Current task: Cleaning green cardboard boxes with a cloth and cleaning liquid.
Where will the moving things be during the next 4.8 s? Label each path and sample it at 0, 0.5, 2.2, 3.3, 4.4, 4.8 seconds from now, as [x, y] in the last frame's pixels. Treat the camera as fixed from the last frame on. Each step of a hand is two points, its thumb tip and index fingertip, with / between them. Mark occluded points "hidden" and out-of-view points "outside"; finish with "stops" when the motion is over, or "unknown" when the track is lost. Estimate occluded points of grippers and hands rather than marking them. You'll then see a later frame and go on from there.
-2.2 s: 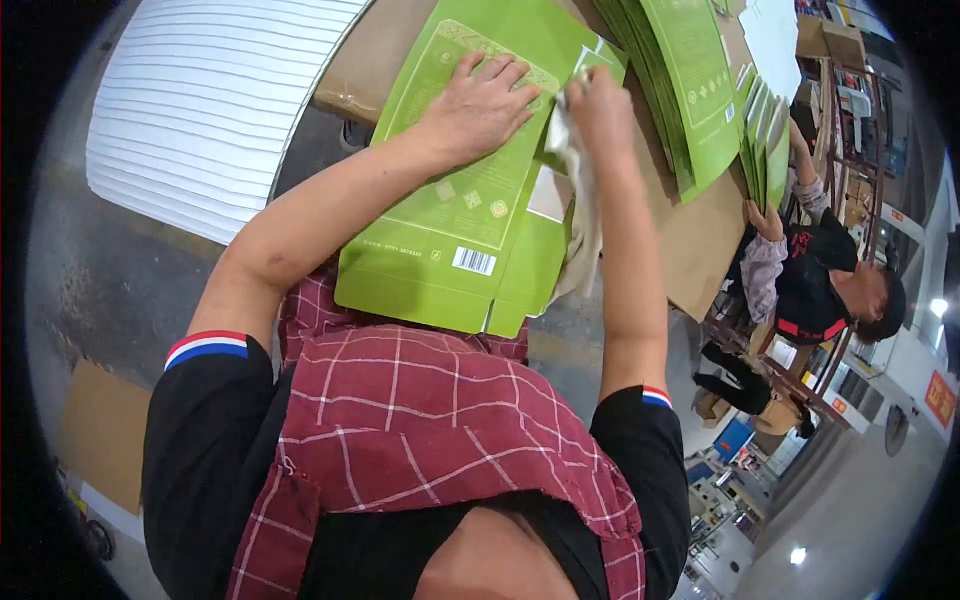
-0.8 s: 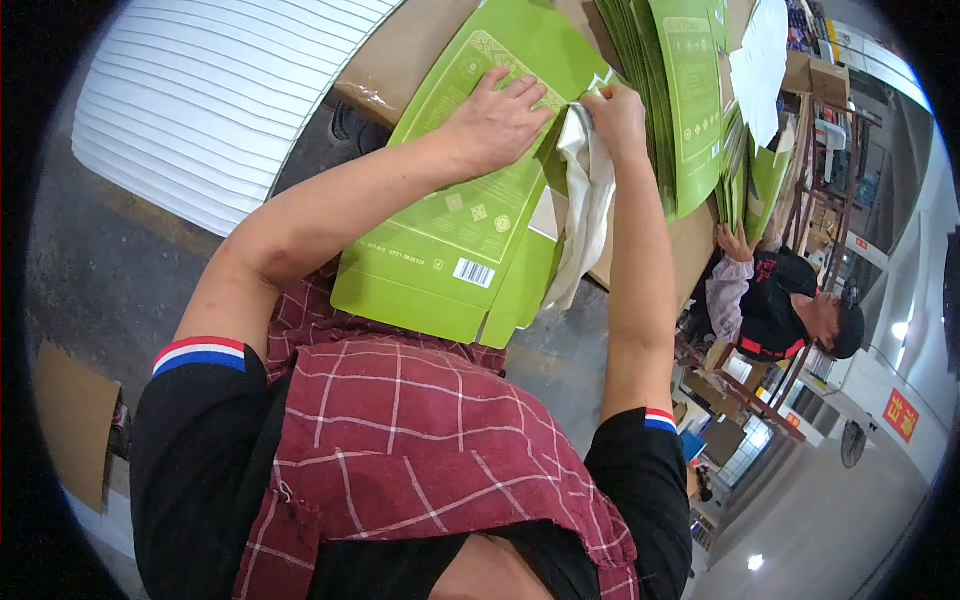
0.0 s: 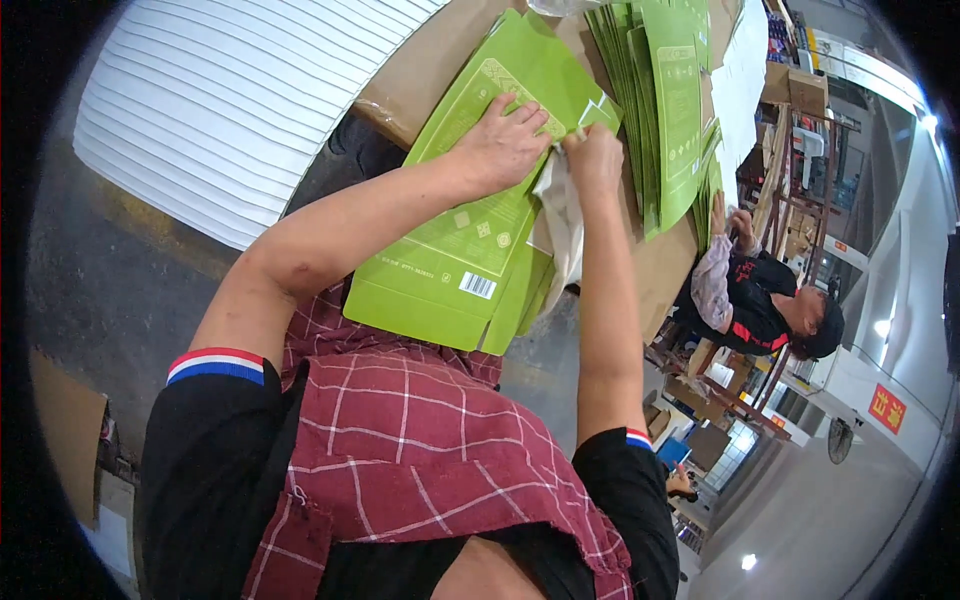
white cleaning cloth: [559, 217] [529, 246] [539, 341] [562, 280] [520, 224] [547, 160]
flat green cardboard box: [487, 192] [485, 191] [482, 172] hidden hidden hidden
flat green cardboard box: [678, 108] [678, 108] [678, 108] [503, 168] [498, 174] [498, 174]
left hand: [532, 152]/[543, 134] [530, 152]/[542, 133] [612, 115]/[595, 109] [483, 105]/[502, 52] [512, 161]/[532, 124] unknown
right hand: [568, 140]/[584, 138] [545, 198]/[554, 183] [561, 336]/[542, 330] [580, 263]/[589, 240] [544, 199]/[555, 184] [574, 125]/[587, 116]

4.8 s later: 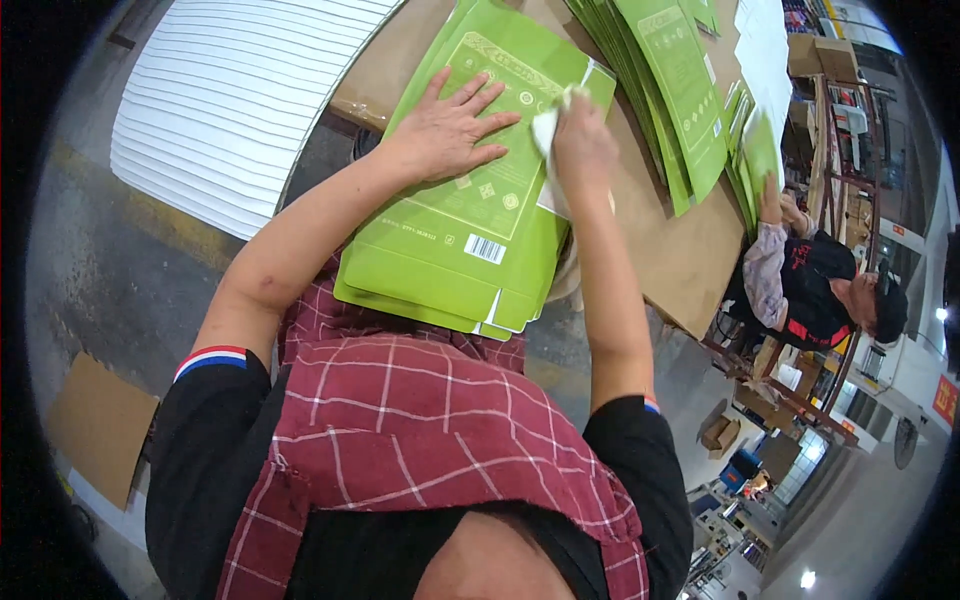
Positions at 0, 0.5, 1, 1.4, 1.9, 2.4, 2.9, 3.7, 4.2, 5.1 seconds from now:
white cleaning cloth: [549, 147] [566, 126] [521, 219] [518, 176] [518, 219] [581, 246] [585, 224] [569, 360] [546, 322] [556, 285]
flat green cardboard box: [675, 82] [675, 82] [675, 82] [675, 82] [675, 82] [676, 70] [670, 78] [560, 89] [475, 164] [494, 166]
flat green cardboard box: hidden hidden hidden hidden hidden hidden hidden [644, 270] [623, 164] [676, 132]
right hand: [569, 107]/[582, 95] [581, 99]/[591, 88] [539, 187]/[544, 175] [547, 149]/[548, 136] [534, 194]/[543, 181] [671, 161]/[696, 149] [651, 118]/[647, 120] [578, 323]/[570, 307] [601, 281]/[590, 263] [530, 203]/[541, 188]

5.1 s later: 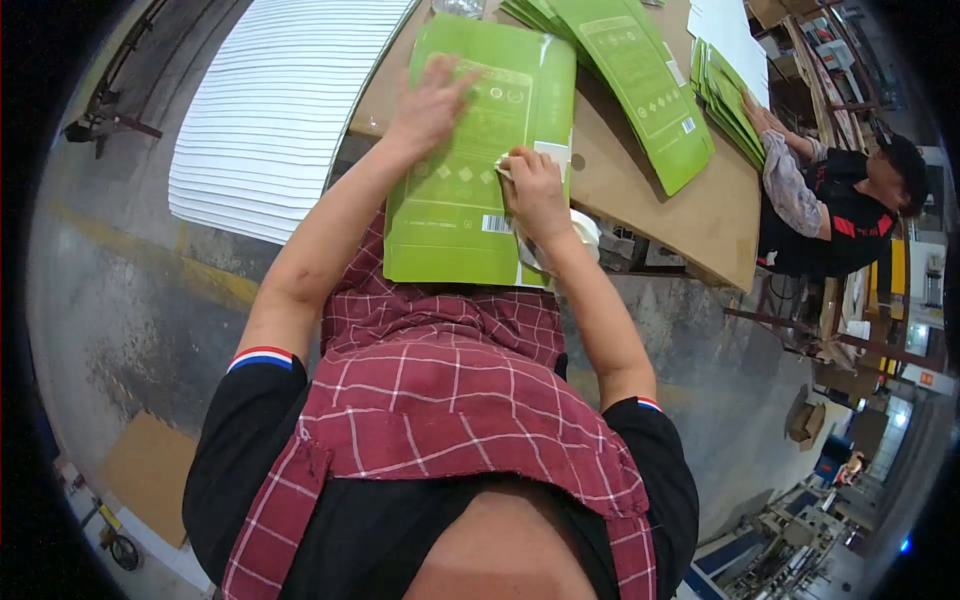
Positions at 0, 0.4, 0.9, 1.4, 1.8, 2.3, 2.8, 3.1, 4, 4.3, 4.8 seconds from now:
white cleaning cloth: [567, 240] [546, 223] [537, 266] [558, 194] [530, 268] [611, 253] [605, 249] [604, 246] [616, 261] [618, 235] [549, 172]
flat green cardboard box: [638, 78] [638, 78] [638, 78] [638, 78] [638, 78] [633, 61] [638, 68] [636, 66] [496, 128] [483, 150] [486, 161]
right hand: [519, 171]/[524, 155] [523, 149]/[510, 139] [531, 205]/[519, 188] [535, 95]/[531, 89] [538, 262]/[526, 250] [631, 158]/[657, 150] [653, 165]/[664, 151] [654, 161]/[658, 162] [593, 215]/[597, 233] [636, 160]/[629, 161] [542, 138]/[537, 133]

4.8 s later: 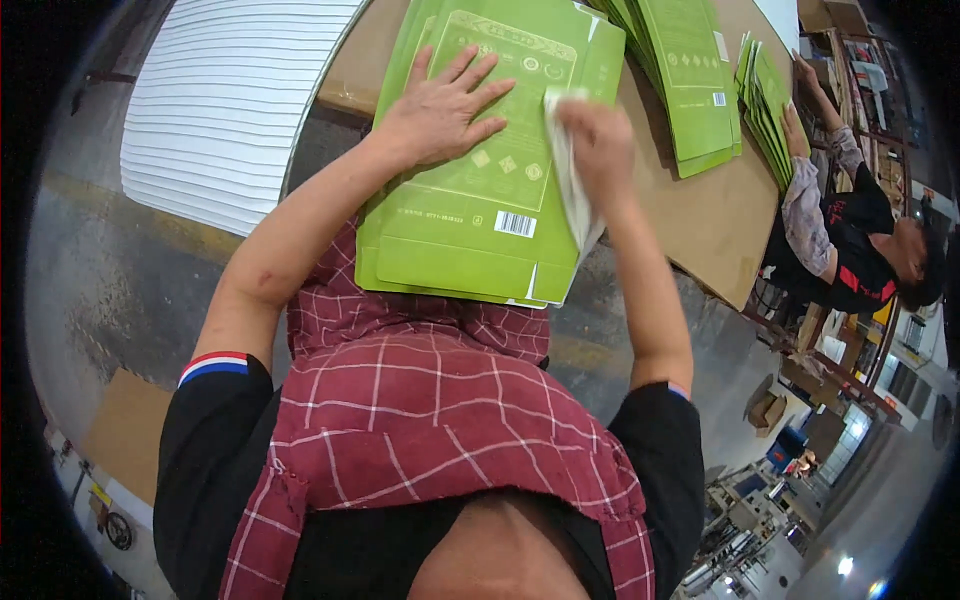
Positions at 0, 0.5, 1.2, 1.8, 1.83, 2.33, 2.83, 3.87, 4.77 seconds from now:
white cleaning cloth: [570, 165] [529, 255] [547, 237] [591, 163] [597, 159] [528, 273] [584, 165] [621, 277] [614, 250]
flat green cardboard box: [690, 63] [690, 63] [690, 63] [690, 63] [690, 63] [690, 63] [690, 63] [640, 147] [798, 160]
left hand: [499, 120]/[509, 77] [503, 118]/[512, 76] [502, 113]/[509, 71] [508, 114]/[512, 73] [512, 114]/[515, 73] [500, 110]/[503, 70] [500, 117]/[505, 76] [552, 60]/[518, 40] outside/[757, 12]
right hand: [571, 124]/[565, 116] [531, 236]/[530, 229] [548, 188]/[551, 181] [602, 72]/[602, 74] [610, 66]/[611, 68] [528, 233]/[533, 226] [609, 54]/[633, 59] [684, 226]/[673, 217] [686, 206]/[672, 195]

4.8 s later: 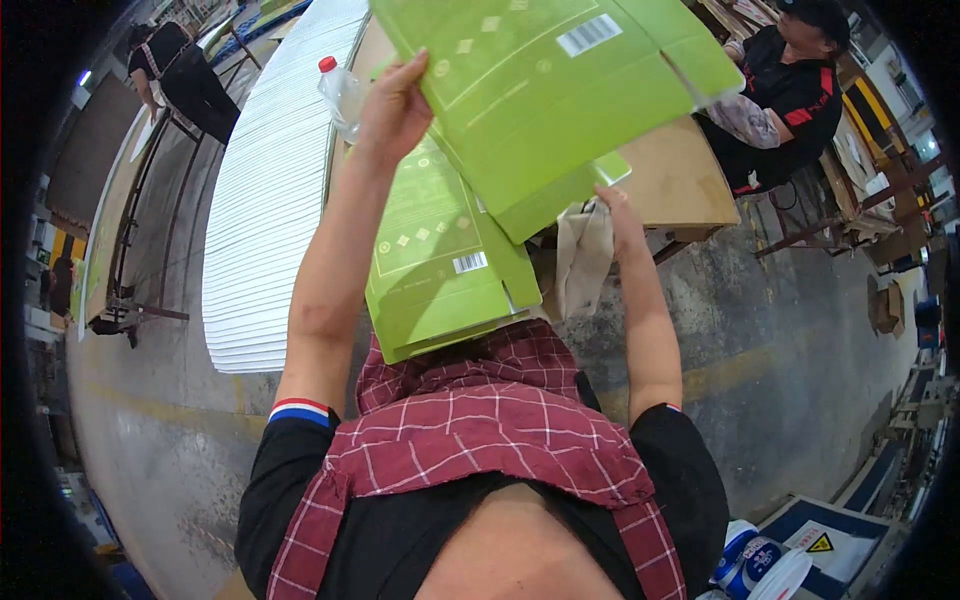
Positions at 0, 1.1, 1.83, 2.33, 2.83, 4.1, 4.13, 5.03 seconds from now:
white cleaning cloth: [582, 258] [473, 262] [507, 192] [511, 269] [514, 208] [602, 271] [600, 267] [492, 275]
flat green cardboard box: [547, 75] [442, 234] [443, 249] [435, 238] [446, 243] [349, 77] [358, 110] [430, 231]
flat green cardboard box: [555, 202] [533, 106] stops
left hand: [420, 53]/[438, 50] [394, 270]/[403, 252] [388, 258]/[379, 249] [380, 253]/[371, 236] [387, 252]/[369, 240] [246, 176]/[236, 161] [257, 184]/[250, 169] unknown
right hand: [600, 183]/[590, 185] [473, 276]/[469, 262] [392, 195]/[389, 186] [434, 316]/[424, 310] [389, 210]/[381, 204] [629, 218]/[624, 209] [629, 215]/[624, 205] [498, 280]/[483, 279]

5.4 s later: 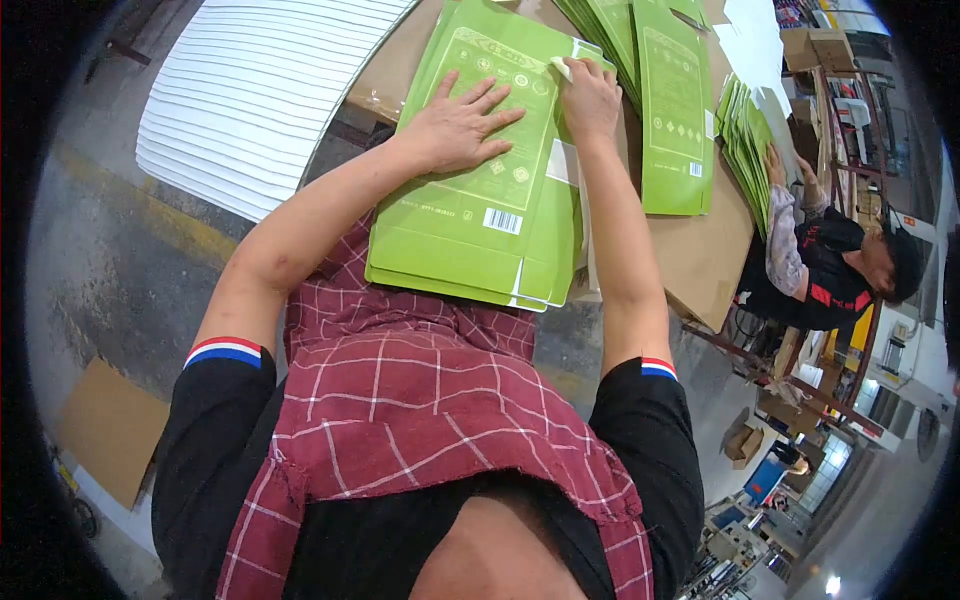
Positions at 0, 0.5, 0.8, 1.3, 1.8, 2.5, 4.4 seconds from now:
white cleaning cloth: [570, 90] [530, 214] [542, 112] [547, 269] [603, 286] [625, 299] [635, 298]
clear bottle with red cap: outside outside outside outside outside [707, 190] outside
right hand: [563, 81]/[559, 68] [532, 223]/[526, 207] [545, 109]/[547, 91] [560, 262]/[554, 249] [631, 299]/[645, 270] [663, 310]/[672, 287] [666, 309]/[665, 279]

